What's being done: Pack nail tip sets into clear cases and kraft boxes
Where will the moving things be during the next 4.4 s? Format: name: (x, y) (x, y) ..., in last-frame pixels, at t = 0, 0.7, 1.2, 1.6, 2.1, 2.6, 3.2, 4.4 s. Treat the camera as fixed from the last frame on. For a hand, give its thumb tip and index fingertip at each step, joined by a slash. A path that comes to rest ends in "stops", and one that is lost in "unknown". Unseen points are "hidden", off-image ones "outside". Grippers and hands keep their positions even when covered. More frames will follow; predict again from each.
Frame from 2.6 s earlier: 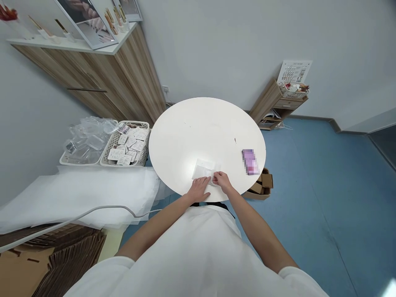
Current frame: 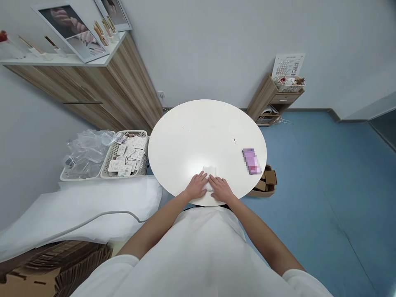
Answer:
white foam-wrapped nail tip case: (209, 177) (209, 185) (210, 181) (210, 181) (214, 176) (213, 176) (194, 169) (160, 152)
left hand: (206, 192)/(211, 181) (205, 192)/(208, 188) (204, 185)/(203, 179) (204, 184)/(203, 181) (208, 182)/(206, 178) (209, 182)/(205, 177) (190, 176)/(187, 169) (163, 164)/(155, 155)
right hand: (213, 194)/(207, 180) (213, 192)/(210, 191) (215, 180)/(218, 173) (217, 187)/(219, 182) (221, 181)/(222, 172) (222, 179)/(220, 174) (201, 173)/(200, 169) (165, 160)/(170, 151)

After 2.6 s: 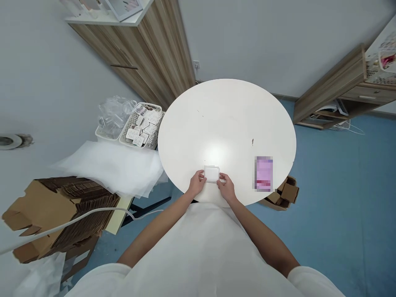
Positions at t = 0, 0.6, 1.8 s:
white foam-wrapped nail tip case: (212, 174) (195, 160) (168, 132)
left hand: (205, 178)/(204, 172) (188, 165)/(188, 158) (168, 145)/(163, 134)
right hand: (219, 181)/(219, 175) (200, 167)/(201, 162) (169, 143)/(178, 134)

